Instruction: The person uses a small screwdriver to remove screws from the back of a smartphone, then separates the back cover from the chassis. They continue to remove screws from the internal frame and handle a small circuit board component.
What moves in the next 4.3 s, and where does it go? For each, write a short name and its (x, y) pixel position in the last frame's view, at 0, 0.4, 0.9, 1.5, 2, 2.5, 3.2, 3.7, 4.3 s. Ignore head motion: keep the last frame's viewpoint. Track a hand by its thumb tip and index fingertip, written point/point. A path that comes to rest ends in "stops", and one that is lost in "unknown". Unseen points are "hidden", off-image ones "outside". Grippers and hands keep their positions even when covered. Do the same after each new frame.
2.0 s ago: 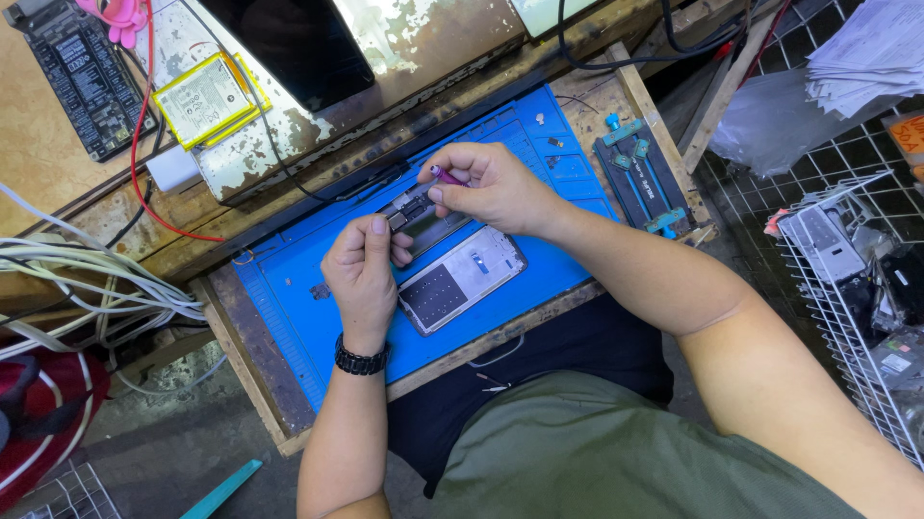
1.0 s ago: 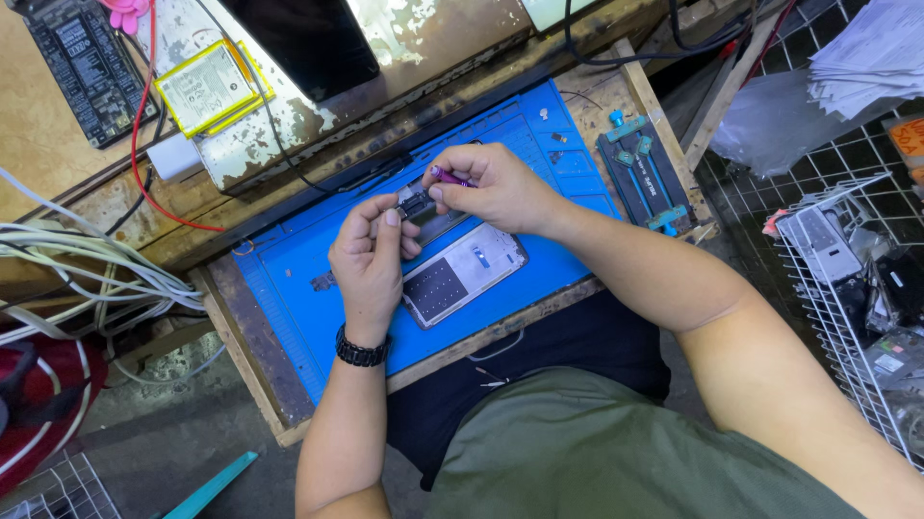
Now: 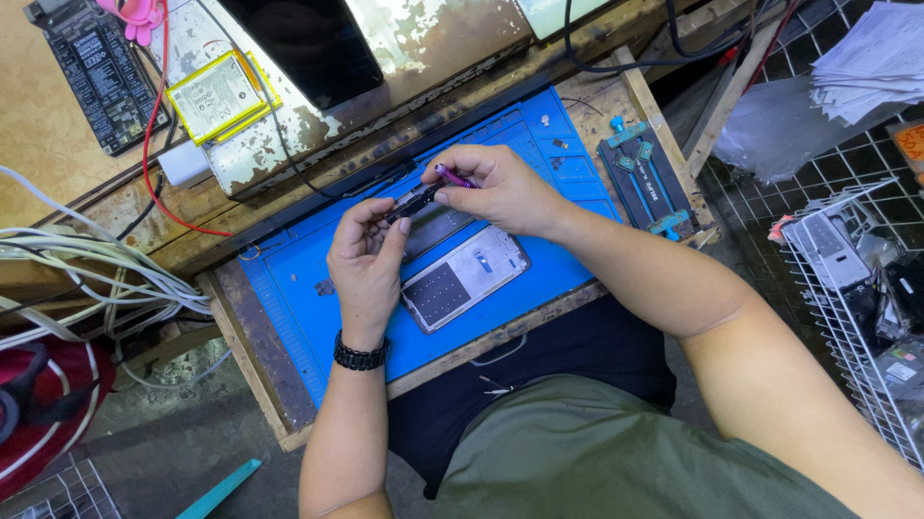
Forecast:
right hand: (440, 199)/(426, 180) (439, 196)/(427, 180) (440, 200)/(423, 176) (439, 199)/(421, 173) (437, 199)/(423, 176) (436, 196)/(436, 196) (437, 193)/(440, 196) (436, 203)/(432, 194) (436, 206)/(426, 193)

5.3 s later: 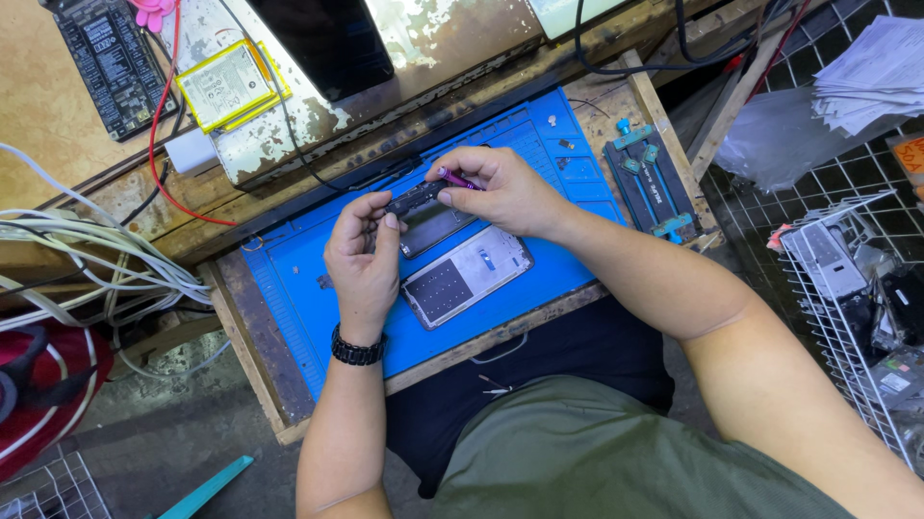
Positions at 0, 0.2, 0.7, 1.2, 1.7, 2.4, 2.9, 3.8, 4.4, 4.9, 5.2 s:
right hand: (442, 199)/(429, 181) (443, 194)/(428, 178) (445, 196)/(432, 179) (445, 198)/(431, 179) (441, 196)/(440, 198) (438, 197)/(440, 200) (439, 191)/(438, 194) (442, 192)/(432, 192) (441, 190)/(438, 188) (436, 200)/(421, 179) (436, 198)/(422, 176)

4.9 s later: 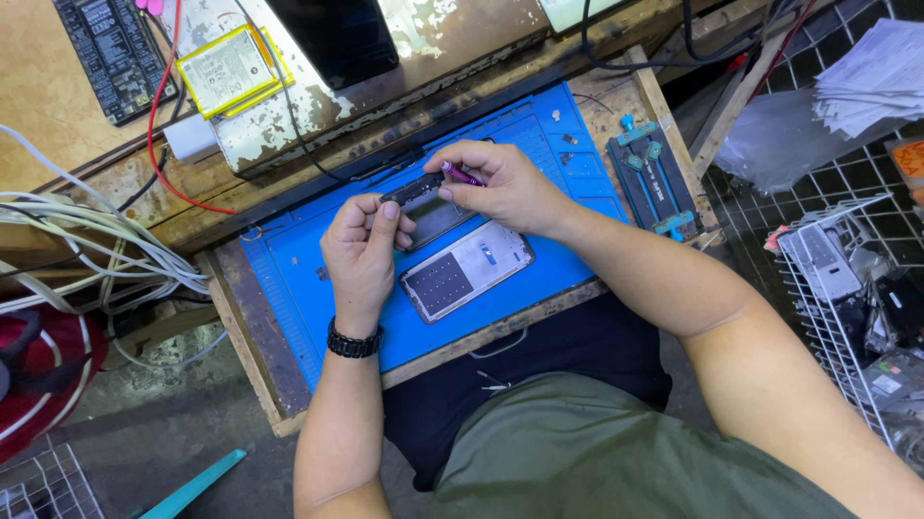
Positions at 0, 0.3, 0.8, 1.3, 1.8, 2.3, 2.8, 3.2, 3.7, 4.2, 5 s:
small black circuit board: (414, 189) (412, 188) (413, 188) (413, 189) (417, 187) (420, 189) (422, 178) (419, 177) (412, 206) (357, 202) (307, 168)
left hand: (392, 204)/(396, 205) (389, 207)/(395, 192) (402, 209)/(394, 186) (406, 209)/(391, 183) (409, 207)/(392, 186) (420, 210)/(400, 194) (358, 204)/(343, 191) (332, 211)/(322, 203) (420, 220)/(413, 205) (367, 206)/(359, 191) (319, 193)/(301, 171)
right hand: (443, 195)/(429, 173) (443, 193)/(430, 170) (442, 194)/(432, 172) (442, 193)/(432, 171) (443, 188)/(432, 168) (442, 187)/(434, 168) (444, 178)/(437, 160) (442, 178)/(436, 162) (436, 195)/(434, 195) (438, 190)/(429, 176) (438, 187)/(431, 177)

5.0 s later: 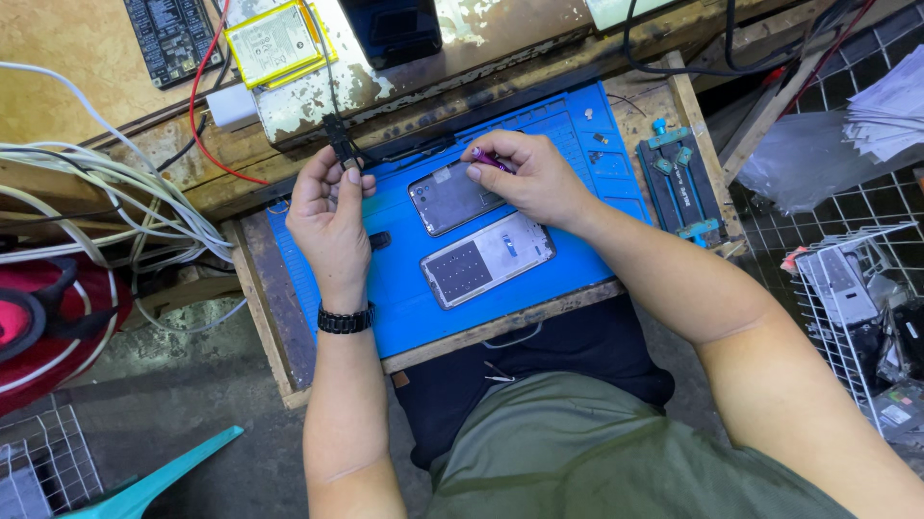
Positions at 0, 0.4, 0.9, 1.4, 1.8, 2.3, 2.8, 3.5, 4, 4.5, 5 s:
purple precision screwdriver: (492, 161) (492, 162) (490, 164) (493, 166) (482, 177) (473, 180) (473, 173) (477, 164) (479, 171) (475, 168) (483, 151)
small black circuit board: (342, 143) (341, 142) (337, 146) (289, 84) hidden hidden hidden hidden hidden hidden hidden
small black plastic cover strip: (377, 241) (377, 241) (377, 241) (377, 241) (377, 241) (377, 241) (377, 241) (413, 204) outside hidden hidden
left hand: (352, 168)/(337, 145) (355, 169)/(347, 155) (351, 170)/(353, 168) (292, 118)/(297, 126) outside outside (342, 176)/(338, 170) (366, 245)/(353, 233) (263, 24)/(254, 20) outside (311, 43)/(309, 41)
right hand: (470, 172)/(463, 161) (471, 173)/(464, 163) (467, 176)/(462, 163) (472, 178)/(467, 165) (472, 185)/(470, 170) (476, 189)/(471, 176) (476, 183)/(466, 167) (476, 174)/(471, 157) (480, 179)/(473, 164) (479, 178)/(470, 165) (484, 163)/(477, 147)

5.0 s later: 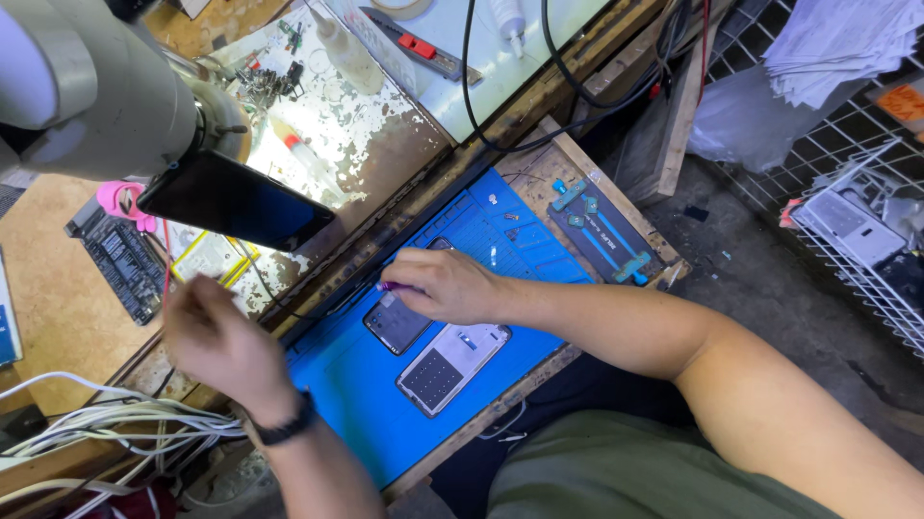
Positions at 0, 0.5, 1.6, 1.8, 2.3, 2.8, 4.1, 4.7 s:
purple precision screwdriver: (393, 285) (399, 255) (464, 317) (519, 328) (511, 327) (514, 322) (515, 319) (509, 316)
left hand: (207, 282)/(207, 278) (356, 315)/(347, 311) (463, 397)/(438, 334) (463, 396)/(437, 332) (465, 367)/(440, 324) (452, 343)/(441, 331) (385, 359)/(355, 343) (369, 386)/(320, 359)
right hand: (397, 296)/(387, 284) (393, 265)/(383, 250) (448, 328)/(435, 308) (499, 329)/(494, 314) (493, 333)/(485, 318) (495, 328)/(489, 315) stops

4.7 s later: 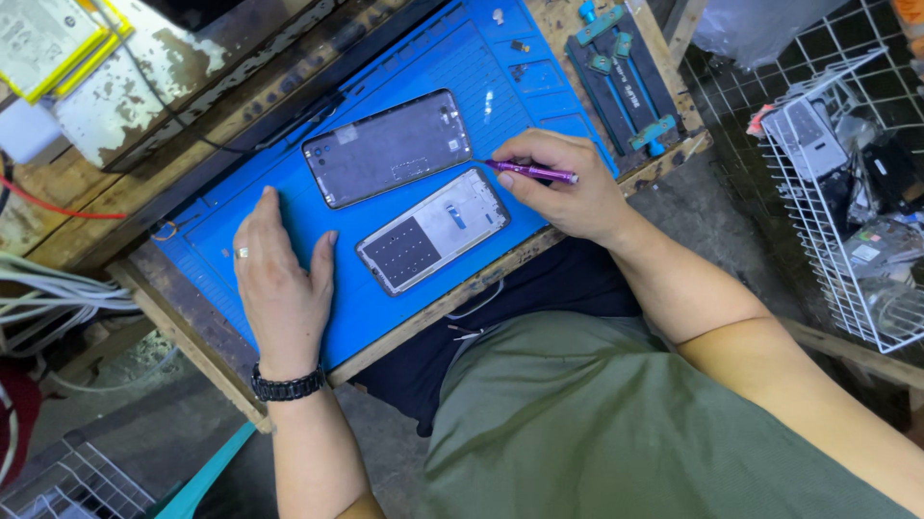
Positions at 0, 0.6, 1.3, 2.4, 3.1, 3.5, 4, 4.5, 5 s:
purple precision screwdriver: (530, 170) (524, 162) (527, 163) (533, 180) (530, 218) (537, 216) (539, 215) (533, 211) (495, 226)
silver phone chassis: (432, 232) (432, 232) (432, 232) (447, 229) (442, 257) (433, 261) (432, 261) (430, 266) (428, 271)
left hand: (329, 238)/(266, 191) (214, 286)/(205, 257) (201, 231)/(196, 234) (423, 287)/(388, 227) (444, 315)/(416, 274) (449, 301)/(452, 263) stops
right hand: (502, 180)/(498, 159) (496, 172)/(493, 151) (500, 172)/(497, 151) (509, 192)/(502, 173) (504, 224)/(493, 207) (513, 219)/(505, 205) (515, 221)/(505, 208) (511, 227)/(488, 223) (475, 248)/(452, 244)

